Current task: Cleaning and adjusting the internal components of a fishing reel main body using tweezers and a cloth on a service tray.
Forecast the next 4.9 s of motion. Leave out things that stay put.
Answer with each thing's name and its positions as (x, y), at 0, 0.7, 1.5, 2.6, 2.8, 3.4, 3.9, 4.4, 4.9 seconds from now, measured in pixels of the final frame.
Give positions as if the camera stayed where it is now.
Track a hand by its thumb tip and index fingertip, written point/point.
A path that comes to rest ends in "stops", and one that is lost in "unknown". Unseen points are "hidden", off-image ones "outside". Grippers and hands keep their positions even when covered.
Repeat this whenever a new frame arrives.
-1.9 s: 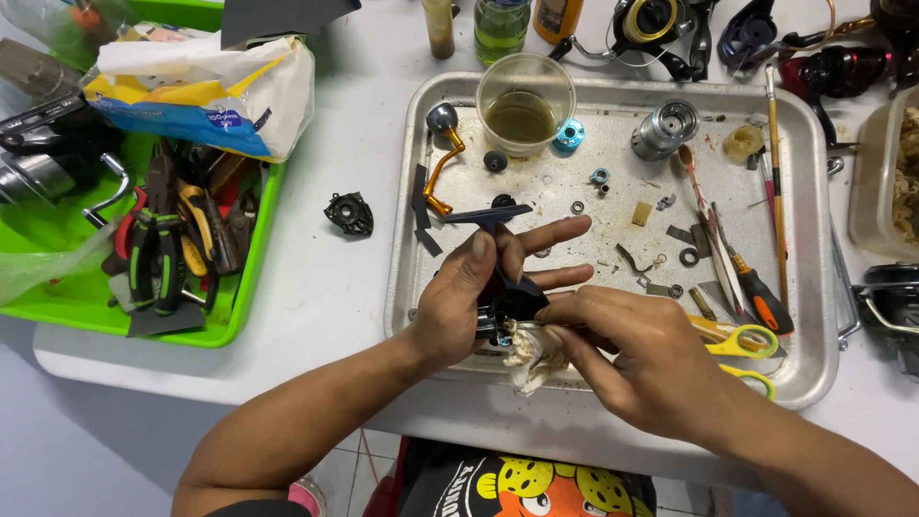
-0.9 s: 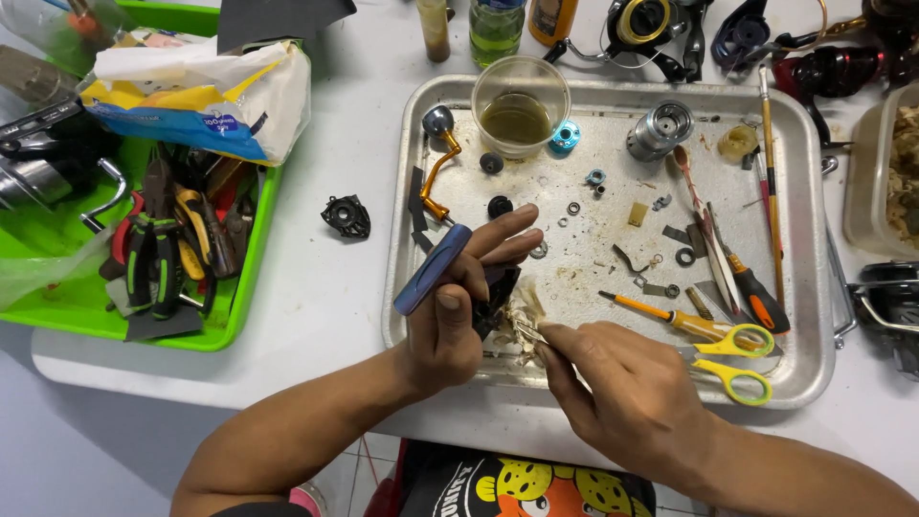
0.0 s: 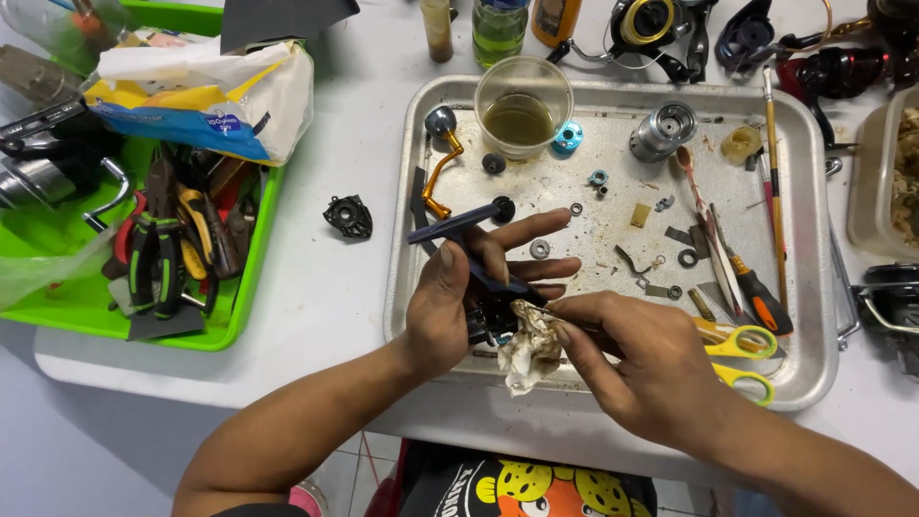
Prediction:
dark blue fishing reel body: (485, 284) (494, 274) (504, 276) (508, 262) (524, 273) (505, 263) (502, 266) (517, 279) (520, 278)
crumpled stained tissue: (528, 348) (567, 296) (569, 298) (578, 304) (577, 286) (561, 284) (551, 308) (559, 319) (549, 324)
metal tweezers: hidden (610, 289) (605, 280) (627, 277) (623, 277) (614, 278) (579, 340) (580, 349) (580, 349)
left hand: (452, 245)/(498, 286) (454, 209)/(494, 238) (465, 217)/(502, 249) (548, 282)/(553, 264) (563, 305)/(561, 289) (541, 283)/(546, 259) (537, 292)/(544, 283) (548, 302)/(554, 295) (552, 301)/(546, 304)
right hand: (561, 335)/(556, 310) (605, 295)/(598, 279) (598, 290)/(587, 276) (606, 281)/(596, 281) (611, 273)/(598, 272) (627, 286)/(625, 280) (591, 349)/(574, 326) (568, 319)/(569, 275) (626, 264)/(637, 248)

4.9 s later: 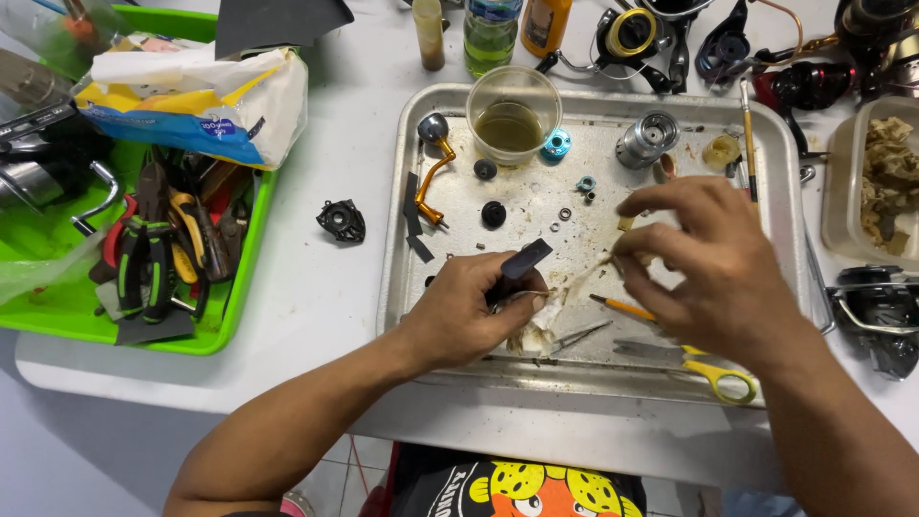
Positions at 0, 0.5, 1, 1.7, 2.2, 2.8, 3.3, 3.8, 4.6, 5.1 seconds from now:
dark blue fishing reel body: (511, 280) (506, 275) (515, 280) (497, 261) (496, 261) (494, 266) (490, 262) (492, 257) (495, 263) (487, 266)
crumpled stained tissue: (540, 325) (523, 324) (516, 342) (508, 342) stops
small torn wad of tissue: hidden (618, 259) (563, 291) (554, 281) (545, 282) (552, 281) (554, 281) (555, 279) (558, 284) (549, 272)
left hand: (543, 302)/(537, 305) (541, 305)/(512, 303) (546, 307)/(541, 310) (540, 289)/(544, 289) (537, 285)/(543, 265) (538, 282)/(537, 273) (538, 278)/(540, 267) (538, 281)/(546, 271) (543, 286)/(545, 286) (532, 271)/(537, 273)
right hand: (613, 266)/(624, 251) (655, 261)/(647, 255) (572, 297)/(565, 281) (573, 297)/(562, 282) (553, 286)/(558, 273) (546, 289)/(554, 268) (557, 297)/(554, 276) (554, 299)/(548, 281) (556, 309)/(557, 258) (570, 294)/(590, 266)

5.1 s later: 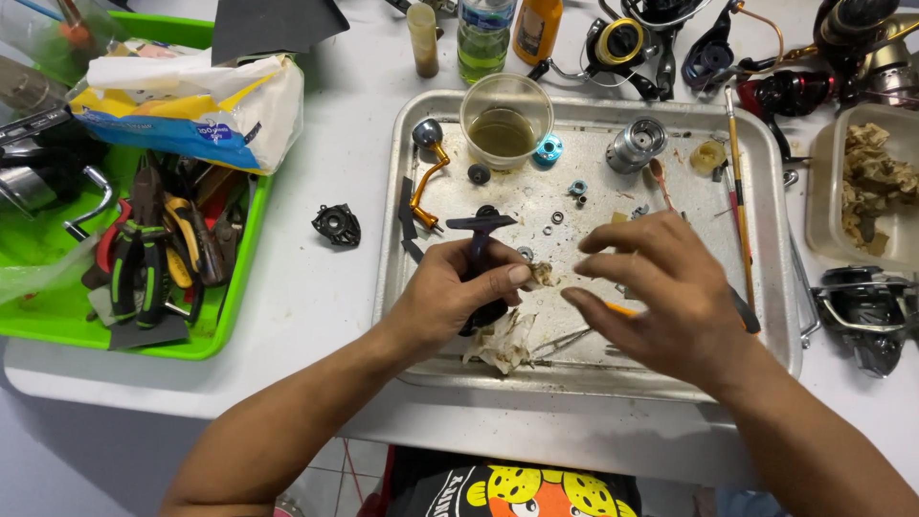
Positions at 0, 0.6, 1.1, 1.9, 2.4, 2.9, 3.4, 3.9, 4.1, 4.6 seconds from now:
dark blue fishing reel body: (481, 269) (479, 265) (484, 269) (471, 255) (477, 266) (484, 266) (490, 271) (498, 278) (509, 291) (470, 266)
small torn wad of tissue: (541, 274) (539, 269) (538, 283) (534, 265) (540, 274) (536, 275) (539, 281) (539, 297) (537, 292) (533, 282)
metal tweezers: (563, 339) (563, 339) (563, 339) (585, 328) (581, 282) (576, 285) (570, 287) (569, 295) (566, 301) (565, 283)
left hand: (525, 273)/(530, 276) (525, 271)/(523, 275) (530, 287)/(534, 283) (523, 278)/(524, 257) (531, 281)/(532, 258) (531, 281)/(529, 273) (529, 289)/(529, 277) (537, 301)/(535, 294) (539, 313)/(540, 304) (462, 226)/(500, 241)
right hand: (562, 295)/(581, 268) (575, 293)/(587, 270) (545, 282)/(555, 272) (587, 338)/(589, 323) (583, 298)/(589, 277) (576, 306)/(585, 282) (581, 304)/(568, 281) (587, 298)/(565, 289) (584, 299)/(564, 295) (577, 288)/(563, 284)

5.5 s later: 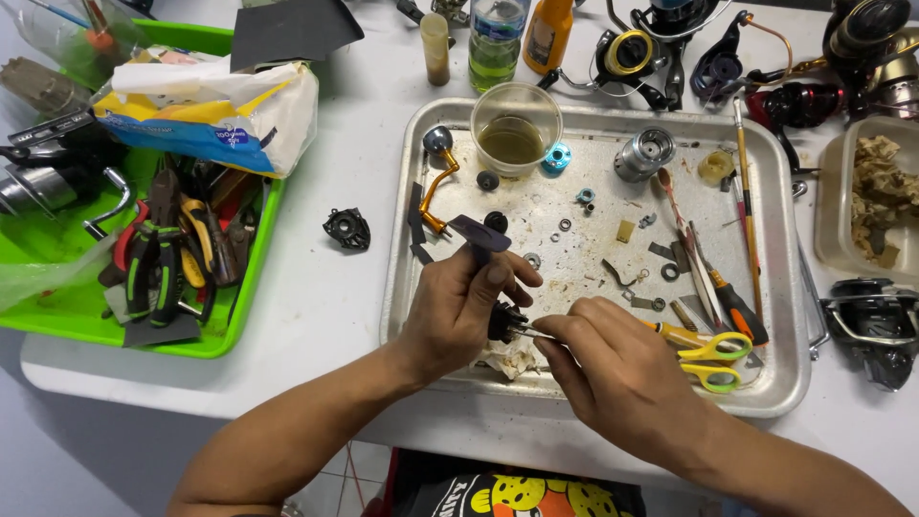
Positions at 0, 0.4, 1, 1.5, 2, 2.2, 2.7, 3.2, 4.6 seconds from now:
dark blue fishing reel body: (491, 287) (484, 291) (476, 280) (486, 286) (487, 278) (478, 270) (487, 275) (490, 277) (506, 311)
small torn wad of tissue: hidden hidden (518, 314) (518, 307) (533, 287) (539, 280) (519, 306) (519, 306) hidden
metal tweezers: (538, 333) (529, 325) (539, 320) (551, 316) (530, 305) (565, 291) (541, 310) (536, 312) hidden
left hand: (503, 267)/(529, 277) (490, 287)/(509, 275) (485, 270)/(508, 254) (486, 235)/(519, 257) (499, 247)/(517, 256) (482, 232)/(506, 247) (499, 249)/(518, 250) (499, 252)/(522, 250) (528, 305)/(506, 308)
right hand: (541, 343)/(541, 327) (542, 327)/(533, 339) (560, 320)/(542, 326) (557, 327)/(555, 313) (537, 316)/(541, 296) (569, 306)/(576, 284) (548, 319)/(555, 305) (538, 319)/(546, 307) (559, 331)/(558, 335)

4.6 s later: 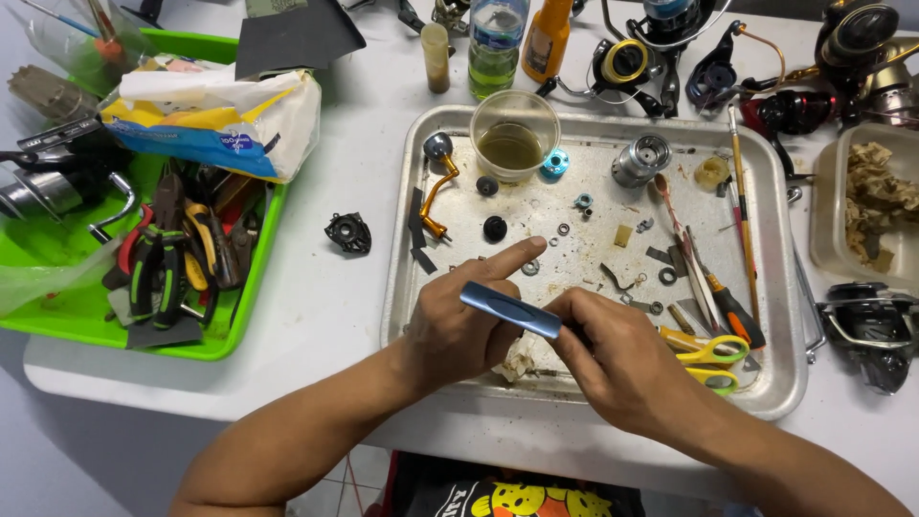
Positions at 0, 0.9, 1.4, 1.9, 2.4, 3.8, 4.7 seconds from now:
dark blue fishing reel body: (505, 314) (471, 275) (485, 286) (495, 294) (493, 290) (501, 290) (487, 298)
small torn wad of tissue: hidden (543, 289) (511, 311) (512, 323) (517, 313) (522, 323) hidden
metal tweezers: hidden (570, 298) (540, 319) (525, 327) (529, 319) (540, 327) (525, 325)
left hand: (527, 308)/(506, 311) (461, 221)/(504, 235) (489, 236)/(538, 249) (513, 253)/(543, 263) (508, 248)/(535, 256) (514, 263)/(543, 253) (502, 293)/(500, 291)
right hand: (557, 334)/(557, 339) (589, 307)/(578, 301) (553, 332)/(555, 325) (527, 332)/(537, 323) (534, 326)/(541, 320) (545, 336)/(565, 338) (535, 330)/(540, 345)

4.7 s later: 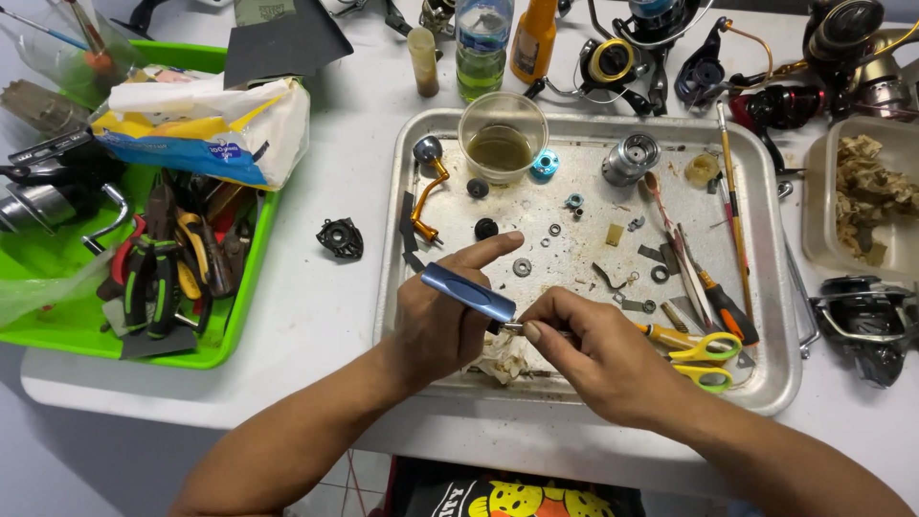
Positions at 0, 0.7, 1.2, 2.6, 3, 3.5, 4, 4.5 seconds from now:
dark blue fishing reel body: (474, 300) (476, 298) (458, 276) (474, 284) (480, 302) (489, 303) (484, 284) (466, 277)
small torn wad of tissue: hidden hidden (533, 282) (513, 318) (531, 319) (515, 336) (526, 313) (536, 292)
metal tweezers: (515, 326) (538, 306) (555, 290) (537, 322) (554, 326) (537, 319) (523, 313) (558, 300)
left hand: (488, 295)/(487, 293) (503, 309)/(491, 297) (447, 229)/(497, 221) (475, 247)/(508, 240) (477, 245)/(498, 288) (492, 272)/(541, 264) (494, 278)/(512, 245) (456, 234)/(498, 228)
right hand: (526, 331)/(531, 345) (530, 316)/(521, 325) (574, 295)/(557, 290) (547, 333)/(548, 329) (570, 339)/(571, 331) (535, 348)/(540, 354) (533, 326)/(532, 317) (570, 313)/(568, 302)

